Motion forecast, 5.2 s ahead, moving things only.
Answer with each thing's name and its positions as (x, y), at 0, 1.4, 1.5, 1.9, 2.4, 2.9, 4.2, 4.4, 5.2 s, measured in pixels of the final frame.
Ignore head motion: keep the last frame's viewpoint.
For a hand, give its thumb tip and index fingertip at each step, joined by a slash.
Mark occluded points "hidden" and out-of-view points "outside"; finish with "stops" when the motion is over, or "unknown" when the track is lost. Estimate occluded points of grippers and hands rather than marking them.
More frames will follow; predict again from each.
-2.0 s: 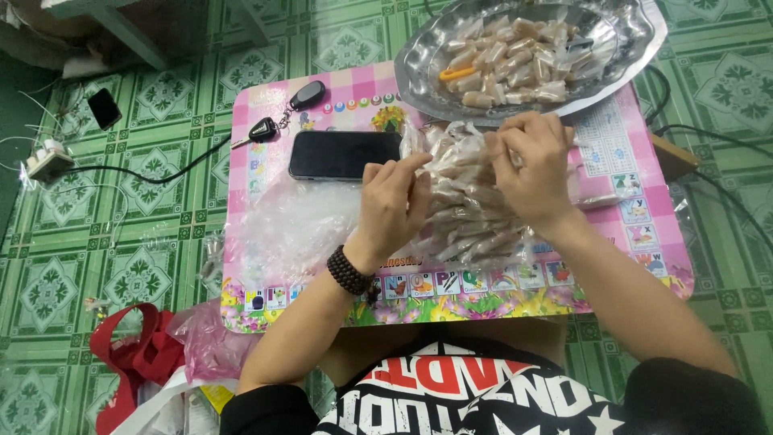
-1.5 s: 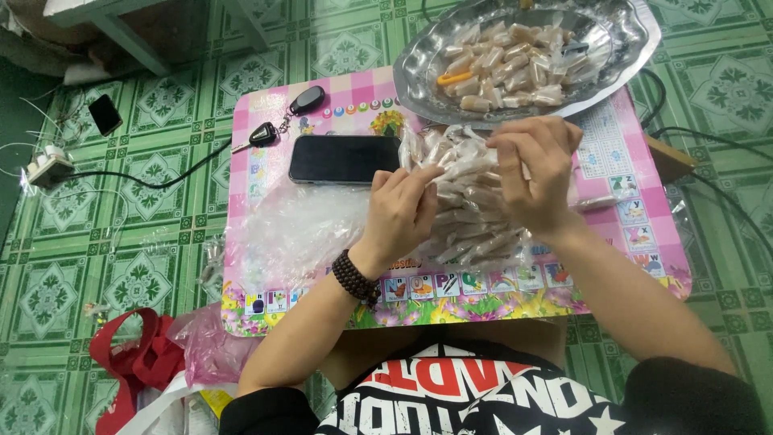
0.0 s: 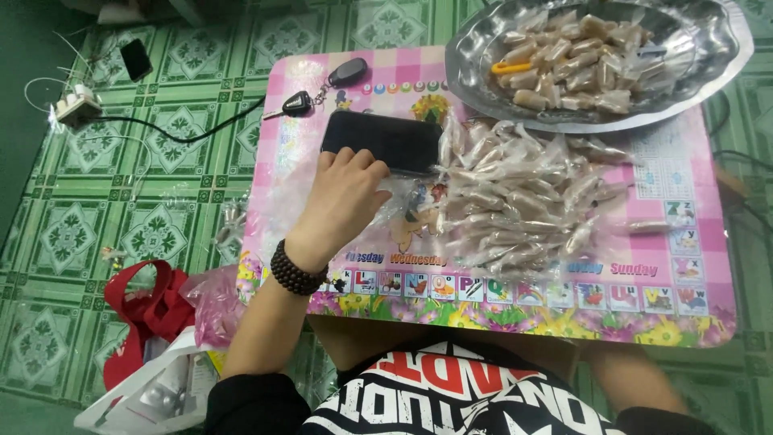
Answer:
clear plastic wrapper sheet: hidden (488, 187) (525, 201) (496, 177) (463, 162) (475, 171) (489, 175) (492, 178) (510, 183)
tan candy piece: hidden hidden hidden hidden hidden (626, 100) (487, 184) (490, 189) (511, 187)
left hand: (384, 193)/(385, 175) (483, 181)/(473, 180) (505, 203)/(492, 199) (471, 168)/(490, 160) (448, 166)/(471, 152) (469, 178)/(492, 168) (468, 188)/(486, 160) (479, 189)/(487, 161) (478, 224)/(498, 162)
right hand: (505, 374)/(512, 380) (596, 304)/(593, 273) (556, 262)/(582, 219) (515, 183)/(519, 136) (643, 92)/(659, 78) (648, 109)/(647, 99) (507, 194)/(528, 100) (504, 197)/(523, 139) (533, 182)/(539, 174)

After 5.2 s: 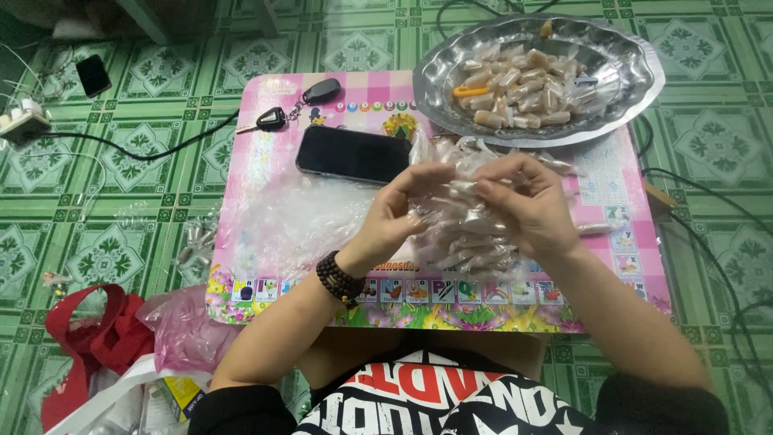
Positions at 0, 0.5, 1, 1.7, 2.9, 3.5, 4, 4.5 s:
clear plastic wrapper sheet: (461, 184) (449, 194) (448, 186) (458, 190) (455, 178) (452, 191) (445, 207) (454, 213)
tan candy piece: (463, 187) (450, 198) (458, 191) (459, 193) (455, 180) (452, 192) (445, 207) (454, 213)
left hand: (436, 220)/(450, 165) (448, 203)/(452, 184) (423, 192)/(424, 157) (446, 199)/(456, 189) (441, 190)/(443, 169) (441, 198)/(446, 172) (451, 212)/(470, 184) (461, 227)/(455, 198)
right hand: (481, 183)/(485, 176) (461, 193)/(465, 192) (470, 193)/(471, 192) (479, 183)/(469, 181) (457, 214)/(460, 179) (449, 220)/(447, 192) (460, 220)/(448, 205) (456, 202)/(468, 236)

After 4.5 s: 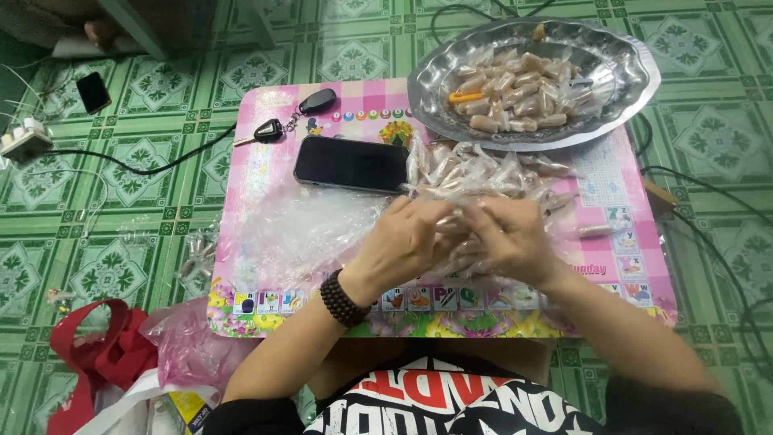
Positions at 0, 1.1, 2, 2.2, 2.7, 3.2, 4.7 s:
clear plastic wrapper sheet: (453, 217) (454, 225) (459, 230) (461, 231) (458, 246) (460, 239) (457, 227)
tan candy piece: (453, 217) (454, 225) (459, 230) (461, 231) (458, 246) (460, 239) (457, 227)
left hand: (460, 232)/(454, 203) (472, 244)/(454, 213) (471, 241)/(455, 229) (460, 219)/(458, 251) (459, 222)/(454, 287) (469, 251)/(461, 226) (448, 211)/(450, 250)
right hand: (454, 207)/(467, 240) (469, 209)/(463, 222) (466, 213)/(472, 242) (463, 233)/(465, 229) (450, 277)/(457, 257) (471, 244)/(473, 236) (457, 242)/(461, 221)

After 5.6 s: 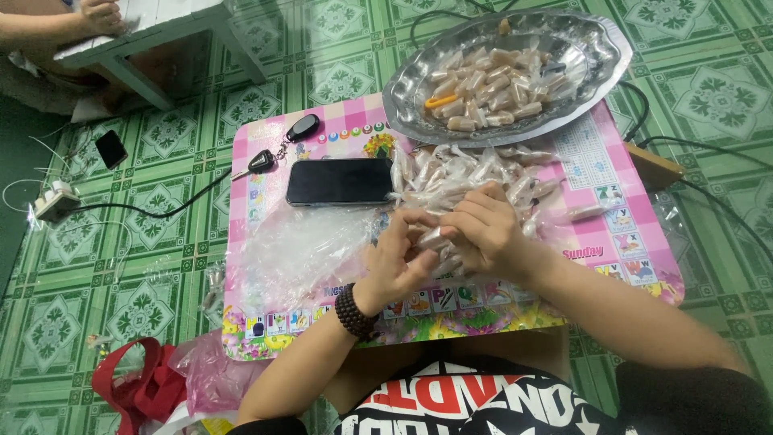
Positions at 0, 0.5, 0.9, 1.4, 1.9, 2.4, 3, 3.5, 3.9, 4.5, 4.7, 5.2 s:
clear plastic wrapper sheet: (432, 237) (433, 234) (434, 232) (431, 229) (432, 225) (437, 218) hidden hidden hidden hidden hidden hidden
tan candy piece: (432, 237) (433, 234) (434, 232) (431, 229) (432, 225) (437, 218) hidden hidden hidden hidden hidden hidden
tan candy piece: (499, 118) (499, 118) (499, 118) (499, 118) (499, 118) (499, 118) (499, 118) (497, 122) (496, 125) (492, 121) (489, 125) (484, 125)
left hand: (433, 253)/(433, 222) (435, 238)/(435, 224) (430, 231)/(438, 230) (421, 220)/(434, 251) (426, 220)/(445, 229) (428, 220)/(438, 216) (443, 216)/(442, 196) (447, 222)/(437, 213) (448, 224)/(438, 216) (449, 227)/(443, 216) stops
right hand: (437, 232)/(438, 226) (440, 231)/(442, 229) (434, 239)/(440, 230) (426, 247)/(437, 230) (434, 241)/(430, 220) (439, 206)/(457, 222) (512, 120)/(501, 106) (509, 129)/(503, 115) (494, 132)/(498, 125) (493, 125)/(498, 103) (489, 133)/(485, 123) (488, 133)/(486, 133)

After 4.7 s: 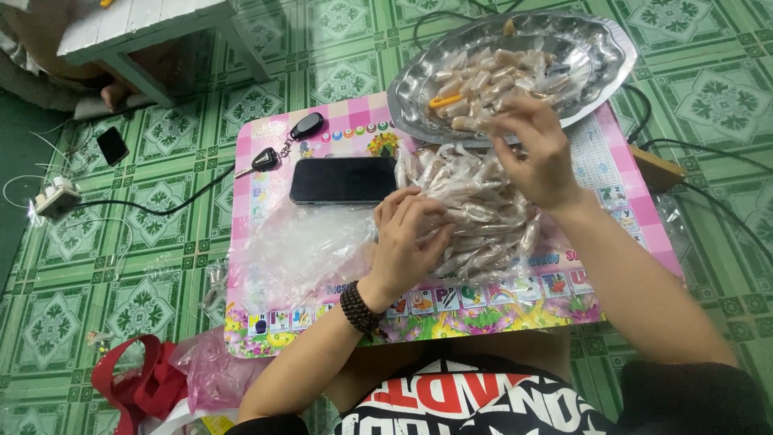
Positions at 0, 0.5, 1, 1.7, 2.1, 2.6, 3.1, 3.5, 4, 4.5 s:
tan candy piece: (495, 124) (490, 124) (489, 127) (487, 129) (491, 126) (491, 122) (505, 120) (502, 123) (477, 138) (475, 141)
left hand: (454, 225)/(448, 212) (454, 229)/(452, 215) (450, 230)/(459, 219) (448, 232)/(460, 219) (449, 232)/(462, 219) (449, 232)/(462, 220) (449, 232)/(461, 222) (448, 234)/(462, 221) (361, 172)/(355, 175) (359, 199)/(352, 204)
right hand: (495, 133)/(491, 123) (494, 134)/(492, 133) (495, 134)/(492, 135) (491, 133)/(493, 125) (510, 121)/(494, 112) (502, 125)/(504, 103) (522, 119)/(513, 101) (521, 122)/(513, 108) (510, 123)/(507, 114) (510, 125)/(508, 117)

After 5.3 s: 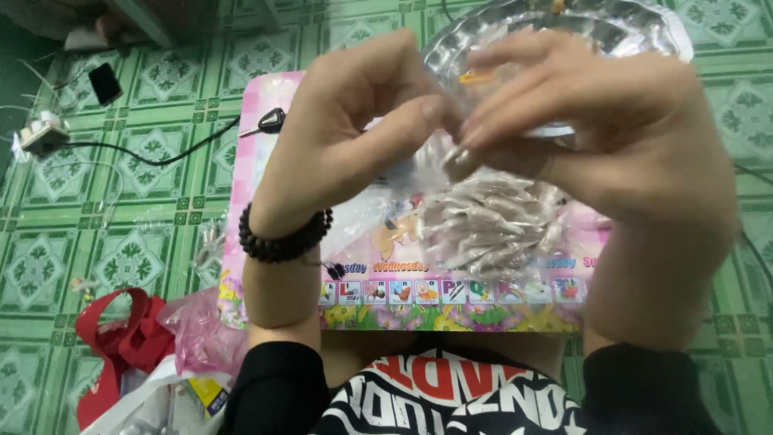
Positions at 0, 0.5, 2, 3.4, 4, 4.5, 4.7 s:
tan candy piece: (458, 157) (498, 113) (480, 102) (490, 67) (474, 77) (494, 75) (497, 70)
clear plastic wrapper sheet: (429, 155) (493, 108) (477, 84) (476, 58) (464, 62) (489, 58) (492, 53)
left hand: (440, 113)/(430, 123) (477, 114)/(492, 45) (467, 105)/outside (435, 67)/(420, 44) (407, 77)/outside (474, 75)/(485, 55) (471, 72)/(482, 51)
right hand: (488, 172)/(480, 145) (519, 119)/(523, 99) (500, 96)/(510, 36) (458, 92)/(498, 37) (512, 54)/(519, 55) (522, 44)/(523, 55) (532, 35)/(521, 54)

